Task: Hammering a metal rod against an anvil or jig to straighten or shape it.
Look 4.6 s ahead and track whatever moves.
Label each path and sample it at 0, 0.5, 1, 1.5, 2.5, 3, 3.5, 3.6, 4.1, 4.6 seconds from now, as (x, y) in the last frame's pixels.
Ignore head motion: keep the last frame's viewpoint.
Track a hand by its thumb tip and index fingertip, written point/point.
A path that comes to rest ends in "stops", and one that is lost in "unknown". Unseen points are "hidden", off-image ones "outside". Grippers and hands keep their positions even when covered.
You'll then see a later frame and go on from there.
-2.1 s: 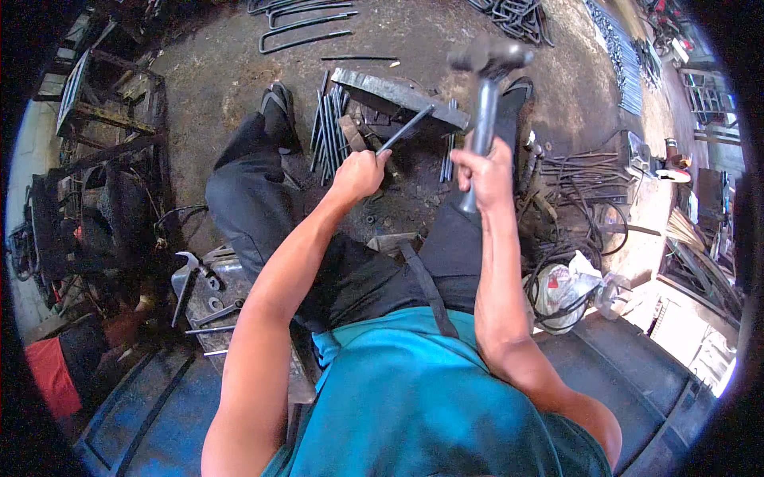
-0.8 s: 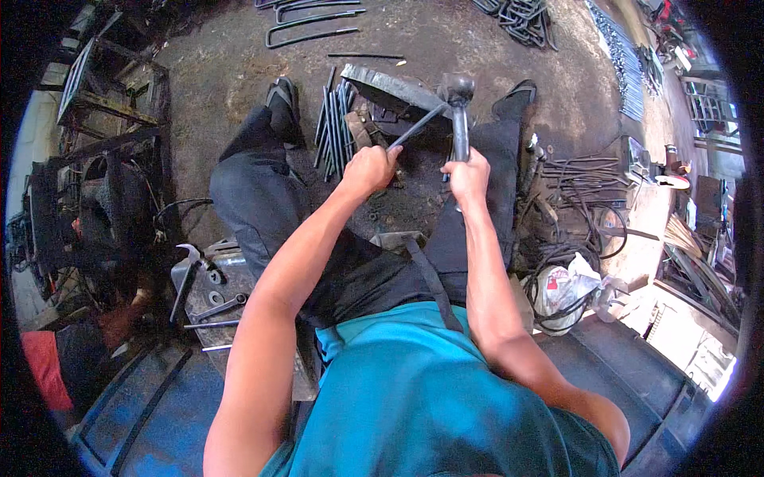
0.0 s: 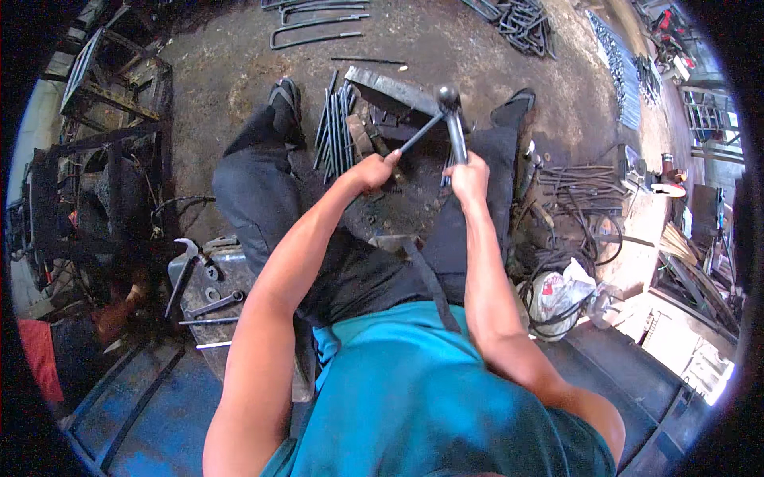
ball-peen hammer with metal handle: (456, 134) (516, 105) (493, 125) (458, 133) (469, 113) (457, 129) (466, 135) (461, 132) (458, 137) (463, 139)
straight steel rod: (395, 155) (394, 157) (395, 159) (395, 156) (395, 157) (392, 157) (369, 159) (372, 156) (386, 148) (401, 147)
left hand: (400, 150)/(382, 179) (399, 148)/(386, 173) (401, 146)/(391, 174) (401, 145)/(393, 172) (401, 147)/(390, 173) (390, 147)/(382, 174) (370, 143)/(365, 171) (372, 138)/(368, 168) (391, 135)/(386, 159) (407, 140)/(394, 162)
right hand: (450, 165)/(456, 164) (460, 143)/(473, 136) (464, 159)/(473, 157) (447, 164)/(450, 163) (455, 154)/(462, 151) (453, 157)/(456, 155) (450, 165)/(451, 166) (443, 163)/(444, 164) (427, 159)/(434, 160) (464, 141)/(468, 143)

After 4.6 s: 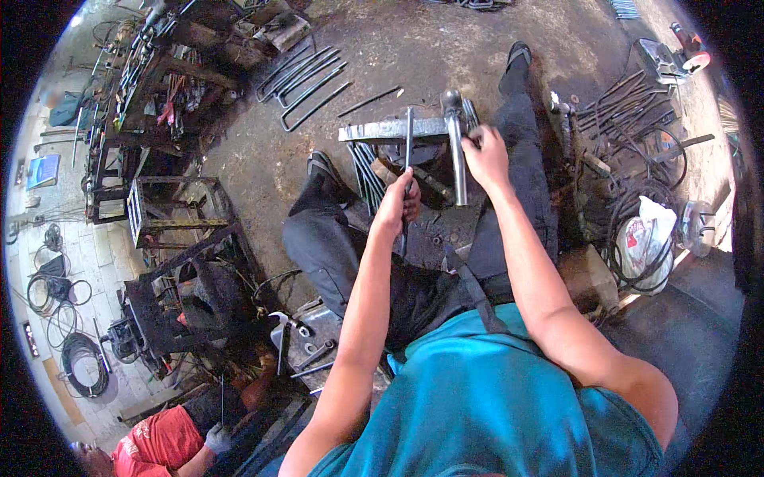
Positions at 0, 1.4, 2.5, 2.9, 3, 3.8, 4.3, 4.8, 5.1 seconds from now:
straight steel rod: (407, 179) (422, 186) (418, 190) (367, 175) (363, 170) (360, 170) (358, 173) (357, 165) (353, 168)
left hand: (409, 170)/(408, 194) (418, 188)/(428, 200) (422, 192)/(419, 201) (358, 166)/(374, 171) (345, 166)/(362, 164) (336, 171)/(350, 168) (338, 172)/(348, 170) (329, 174)/(341, 166) (327, 175)/(337, 164)
right hand: (463, 141)/(470, 139) (450, 113)/(431, 124) (453, 111)/(421, 121) (460, 108)/(420, 117) (457, 110)/(418, 119) (462, 110)/(415, 114) (463, 110)/(416, 116) (449, 125)/(416, 134) (443, 131)/(432, 139)

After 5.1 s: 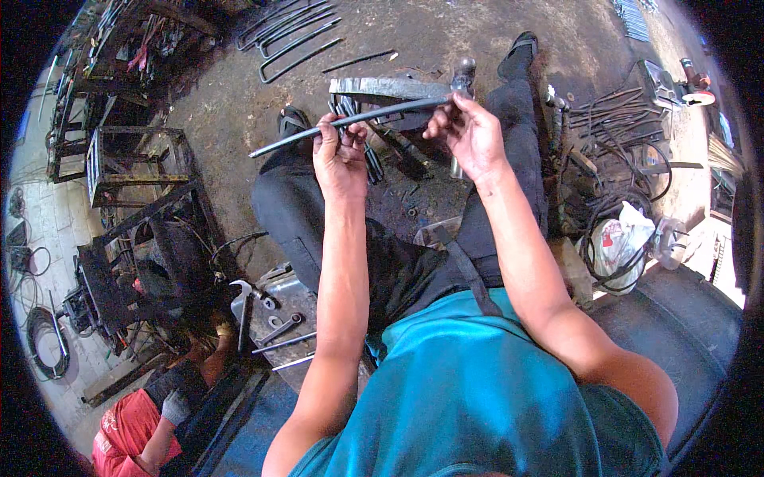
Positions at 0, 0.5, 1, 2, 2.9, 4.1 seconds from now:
straight steel rod: (351, 120) (349, 122) (341, 124) (329, 129) (322, 112) hidden
left hand: (319, 125)/(330, 115) (319, 125)/(332, 117) (321, 125)/(332, 118) (315, 117)/(325, 118) (314, 106)/(315, 92) (365, 48)/(373, 54)
right hand: (460, 96)/(445, 102) (460, 95)/(452, 100) (444, 107)/(444, 113) (419, 152)/(427, 153) (354, 167)/(344, 165) (490, 105)/(486, 108)

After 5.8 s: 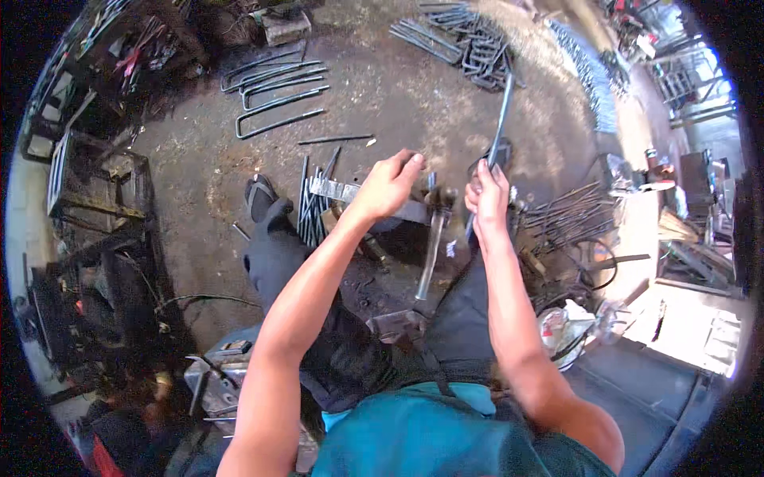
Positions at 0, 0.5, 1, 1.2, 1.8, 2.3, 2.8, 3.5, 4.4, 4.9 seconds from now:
straight steel rod: (492, 161) (448, 285) (506, 395) (523, 376) (532, 336) (526, 319) (436, 215) (448, 211) (397, 206) (377, 249)
left hand: (414, 163)/(411, 162) (452, 300)/(468, 269) (530, 395)/(523, 366) (549, 358)/(531, 350) (554, 325)/(522, 326) (540, 295)/(520, 316) (250, 248)/(306, 255) (326, 250)/(336, 173) (481, 244)/(464, 190) (372, 222)/(387, 230)
right hand: (481, 163)/(478, 174) (453, 304)/(431, 278) unknown

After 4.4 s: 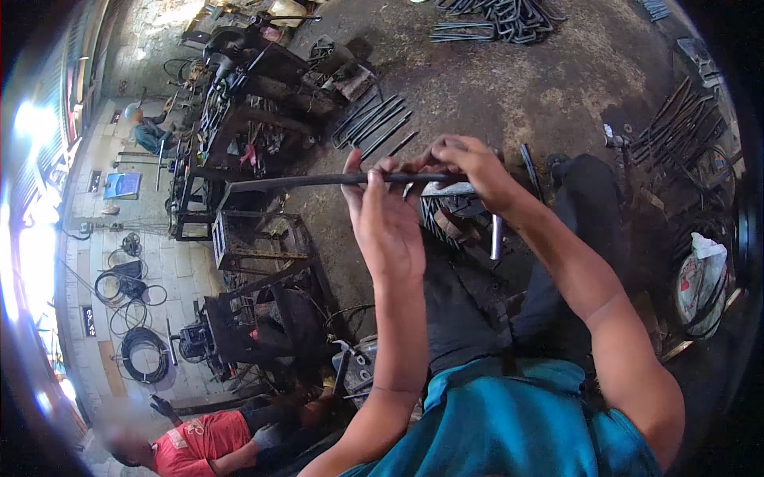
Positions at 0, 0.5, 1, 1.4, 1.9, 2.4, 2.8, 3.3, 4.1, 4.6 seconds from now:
ball-peen hammer with metal handle: (497, 212) (497, 212) (497, 212) (490, 197) (497, 191) (494, 200) (494, 199) (492, 205) (489, 208) (417, 179)
straight steel rod: (346, 180) (383, 211) (442, 221) (465, 225) (479, 229) (480, 232) (479, 231) (480, 233) (488, 230) (485, 227)
left hand: (373, 179)/(365, 156) (369, 195)/(385, 197) (446, 214)/(449, 226) (465, 213)/(474, 224) (481, 219)/(481, 231) (488, 223)/(481, 233) (481, 220)/(487, 237) stops
right hand: (439, 150)/(429, 159) (472, 175)/(479, 164) (505, 196)/(528, 205) (494, 198)/(495, 203) (490, 197)/(500, 199) (494, 205)/(504, 206) (492, 205)/(500, 208) (496, 209)/(507, 216) (503, 210)/(512, 215) (466, 176)/(478, 173)

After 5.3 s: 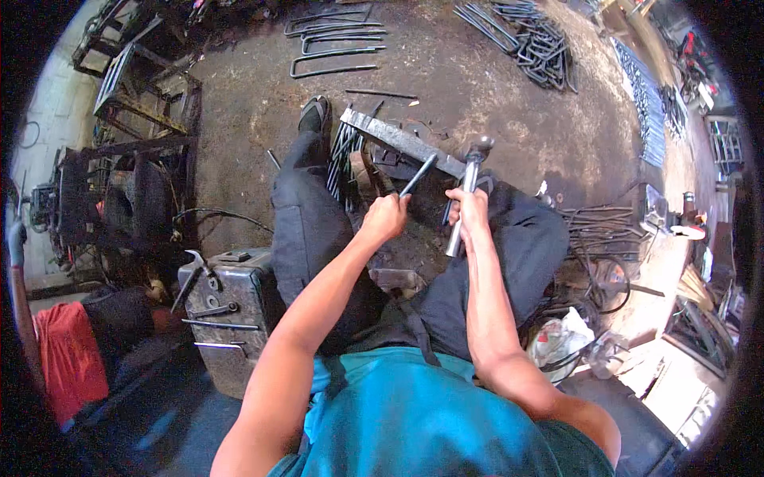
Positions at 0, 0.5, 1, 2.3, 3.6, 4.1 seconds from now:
ball-peen hammer with metal handle: (469, 186) (543, 150) (472, 201) (471, 179) (540, 120) (466, 200)
left hand: (407, 196)/(396, 208) (421, 191)/(409, 219) (419, 191)/(409, 209) (414, 196)/(405, 202) (412, 199)/(406, 204) (409, 202)/(402, 204)
right hand: (450, 192)/(459, 196) (487, 165)/(499, 167) (454, 209)/(462, 212) (454, 194)/(465, 194) (499, 158)/(511, 147) (448, 210)/(455, 212)

